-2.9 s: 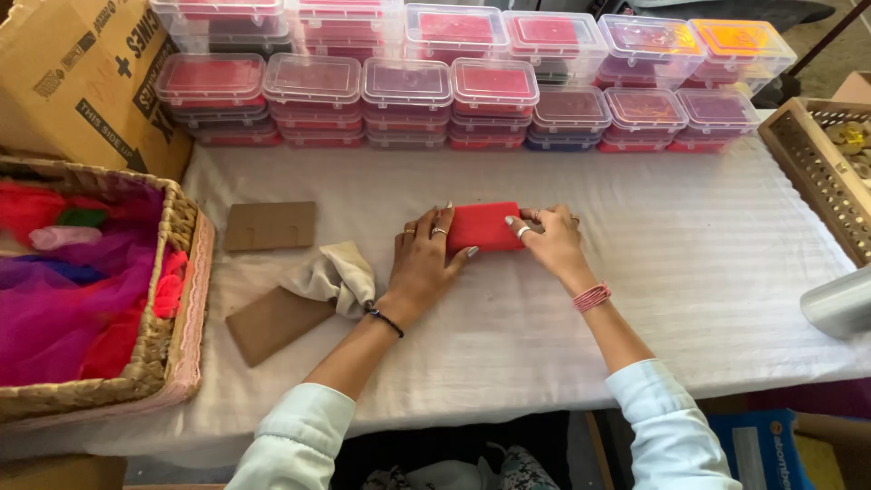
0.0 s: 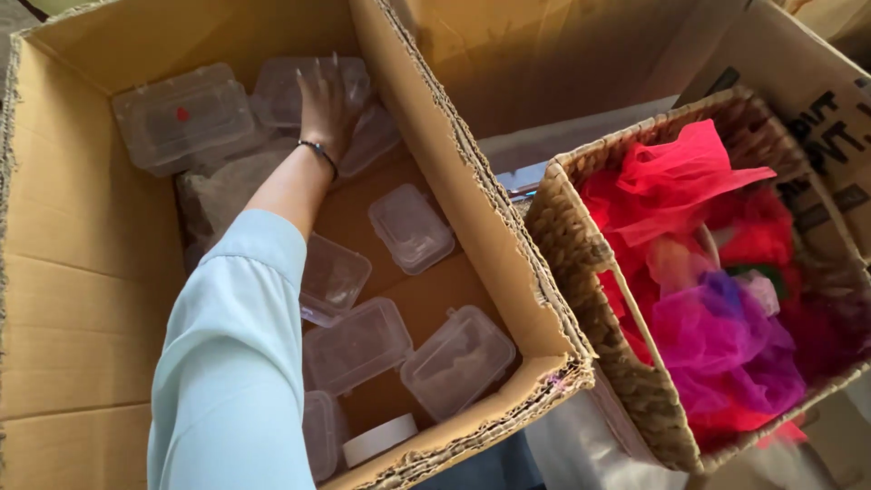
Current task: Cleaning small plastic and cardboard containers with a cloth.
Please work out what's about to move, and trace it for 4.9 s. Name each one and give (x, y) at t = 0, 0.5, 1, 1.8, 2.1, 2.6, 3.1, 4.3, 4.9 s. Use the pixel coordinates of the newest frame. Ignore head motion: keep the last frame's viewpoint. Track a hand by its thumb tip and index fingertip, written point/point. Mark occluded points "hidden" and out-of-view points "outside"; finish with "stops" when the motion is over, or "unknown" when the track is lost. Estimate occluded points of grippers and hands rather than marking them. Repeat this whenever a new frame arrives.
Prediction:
clear plastic box with hinged lid: (310, 93) (288, 203) (537, 325) outside outside outside outside outside outside
off-white cleaning cloth: (739, 482) (739, 482) (739, 482) outside outside outside outside outside outside
left hand: (353, 133)/(357, 85) (314, 178)/(322, 141) unknown

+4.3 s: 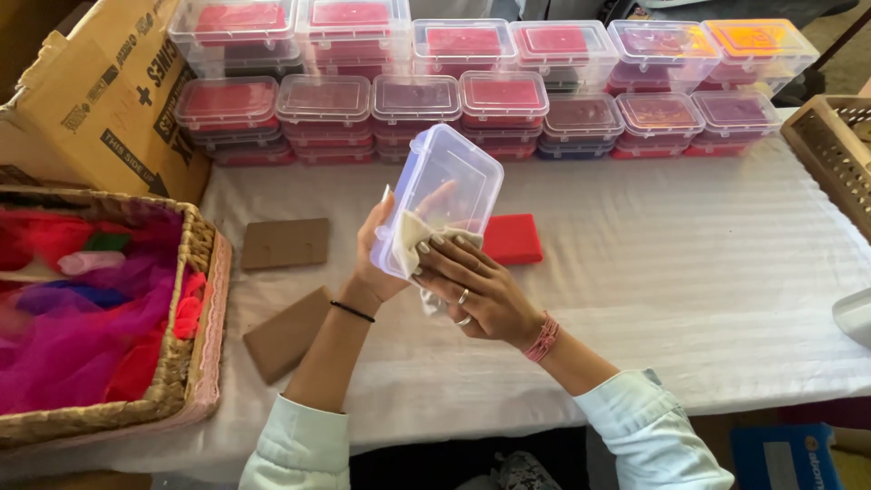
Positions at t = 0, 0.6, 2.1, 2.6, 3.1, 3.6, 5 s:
clear plastic box with hinged lid: (440, 200) (406, 187) (470, 183) (510, 175) (495, 179) (535, 208) (480, 178)
off-white cleaning cloth: (426, 252) (432, 243) (469, 201) (451, 201) (515, 170) (578, 177) (521, 181)
left hand: (388, 192)/(454, 192) (377, 199)/(415, 184) (438, 218)/(409, 195) (433, 227)/(465, 223) (438, 223)/(484, 223) (473, 243)/(509, 249) (445, 229)/(483, 224)
right hand: (449, 290)/(423, 263) (461, 278)/(434, 255) (488, 254)/(466, 222) (461, 262)/(464, 221) (494, 239)/(512, 184) (582, 194)/(595, 163) (520, 217)/(521, 177)

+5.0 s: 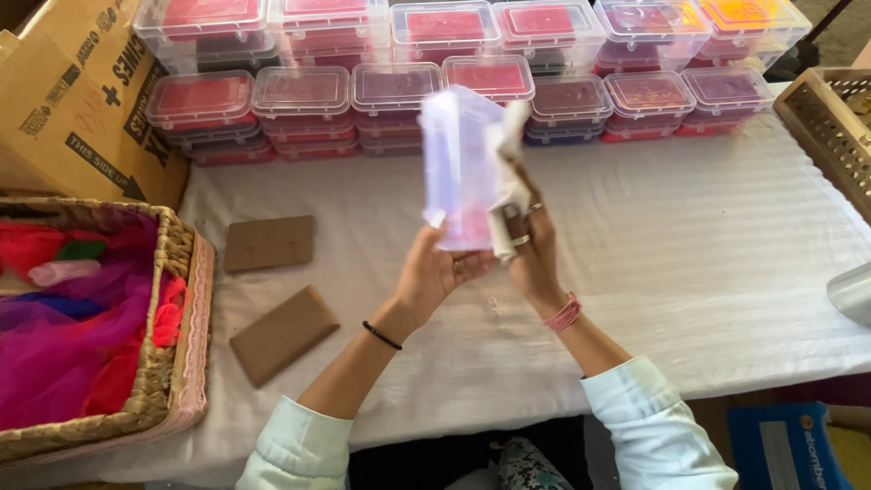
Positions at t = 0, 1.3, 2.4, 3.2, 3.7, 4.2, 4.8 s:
clear plastic box with hinged lid: (467, 169) (452, 211) (494, 240) (496, 234) (492, 239) (502, 253) (513, 231)
off-white cleaning cloth: (510, 170) (500, 207) (575, 195) (503, 181) (545, 181) (484, 204) (466, 251)
left hand: (432, 222)/(472, 216) (430, 218)/(409, 181) (451, 300)/(439, 169) (453, 291)/(439, 175) (455, 316)/(458, 182) (454, 320)/(451, 182) (463, 318)/(448, 178)
right hand: (507, 208)/(508, 167) (517, 201)/(510, 185) (568, 186)/(586, 141) (518, 226)/(514, 203) (554, 205)/(550, 190) (512, 230)/(494, 218) (486, 272)/(467, 247)

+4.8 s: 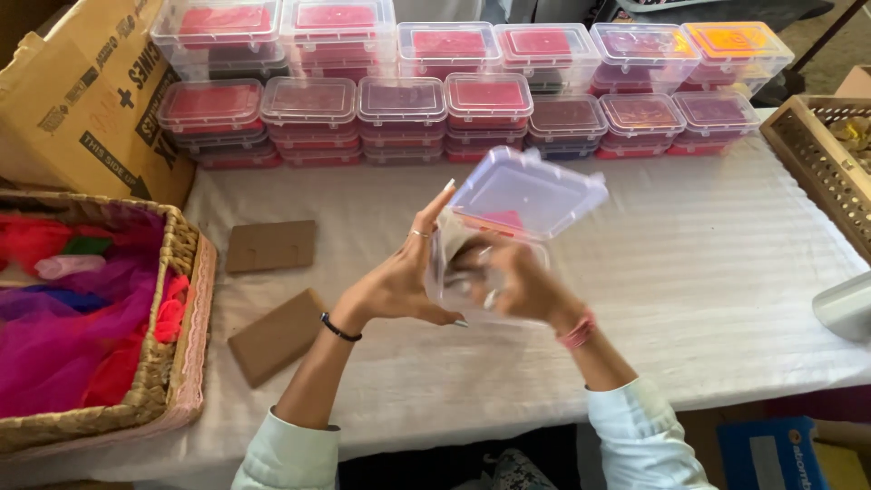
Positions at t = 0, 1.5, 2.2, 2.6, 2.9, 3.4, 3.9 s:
clear plastic box with hinged lid: (506, 238) (482, 202) (388, 159) (406, 179) (411, 184) (466, 212) (488, 239)
red rectangular block: (493, 226) (493, 226) (493, 226) (459, 264) (473, 280) (504, 221) (462, 264)
off-white cleaning cloth: (460, 256) (460, 256) (585, 212) stops
left hand: (456, 323)/(443, 185) (458, 266)/(431, 197) (369, 201)/(332, 186) (396, 211)/(350, 187) (408, 217)/(356, 185) (444, 274)/(413, 192) (452, 305)/(438, 206)
right hand: (479, 279)/(461, 254) (482, 247)/(472, 219) (508, 218)/(504, 188) (493, 247)/(477, 221) (500, 264)/(486, 246) (553, 225)/(539, 197) (493, 262)/(482, 237)

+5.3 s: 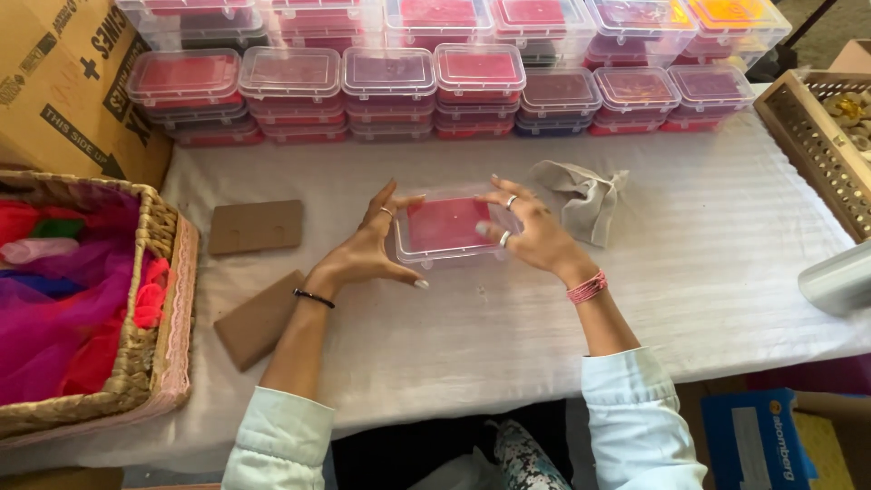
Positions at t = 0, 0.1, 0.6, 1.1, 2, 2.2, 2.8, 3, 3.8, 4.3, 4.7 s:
clear plastic box with hinged lid: (452, 225) (451, 225) (456, 224) (452, 224) (490, 47) (454, 24) (441, 8) (450, 5) stops
red rectangular block: (450, 225) (448, 225) (450, 225) (447, 223) (488, 41) (451, 17) (434, 0) outside stops
off-white cleaning cloth: (585, 196) (585, 196) (585, 196) (585, 196) (585, 196) (585, 196) (585, 196) (585, 196) (580, 222) (585, 205) (581, 210)
brown cardboard block with slits: (256, 226) (256, 226) (256, 226) (256, 226) (256, 226) (256, 226) (256, 226) (256, 226) (256, 226) (276, 250) (402, 194)
left hand: (423, 283)/(417, 194) (423, 281)/(420, 198) (432, 272)/(421, 198) (431, 280)/(413, 186) (453, 287)/(427, 239) (458, 301)/(445, 247) (455, 310)/(446, 252) (453, 302)/(435, 252) (145, 67)/outside (265, 278)/(290, 223) (409, 207)/(393, 149)
right hand: (485, 221)/(487, 194) (480, 237)/(480, 202) (492, 271)/(477, 206) (483, 264)/(471, 201) (515, 93)/(505, 55) (478, 64)/(468, 22) (468, 44)/(456, 10) (490, 83)/(484, 39) (556, 242)/(554, 215) (575, 233)/(587, 191) (588, 220)/(587, 199)

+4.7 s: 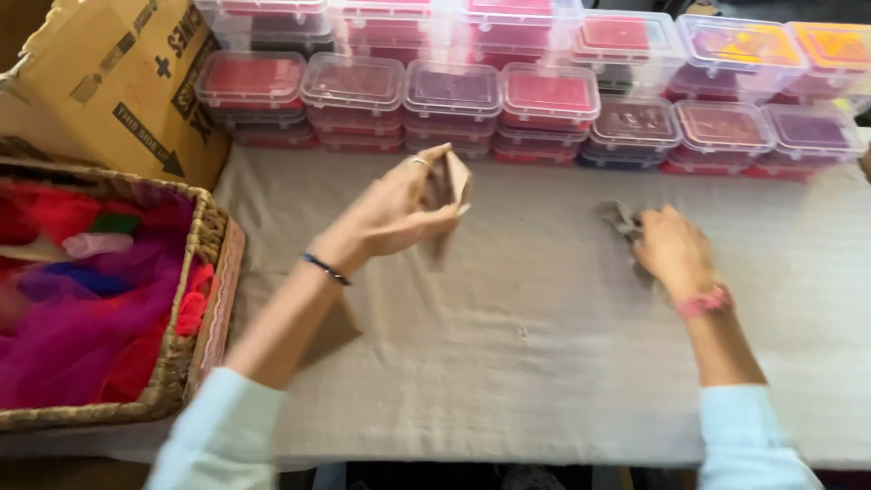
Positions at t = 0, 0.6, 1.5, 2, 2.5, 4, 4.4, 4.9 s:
off-white cleaning cloth: (629, 231) (565, 202) (572, 225) (519, 204) (534, 203) (538, 213) (491, 250) (497, 242)
brown cardboard block with slits: (448, 201) (490, 232) (486, 229) (499, 249) (505, 248) (504, 243) (491, 212) (490, 222)
left hand: (453, 215)/(443, 156) (464, 208)/(507, 214) (455, 205)/(502, 207) (475, 218)/(507, 218) (480, 220)/(514, 223) (485, 221)/(488, 205) (461, 212)/(483, 201) (465, 222)/(499, 220)
right hand: (635, 242)/(636, 220) (571, 205)/(577, 180) (584, 199)/(601, 216) (524, 252)/(500, 229) (529, 246)/(515, 219) (546, 236)/(532, 213) (508, 270)/(492, 252) (514, 282)/(489, 253)

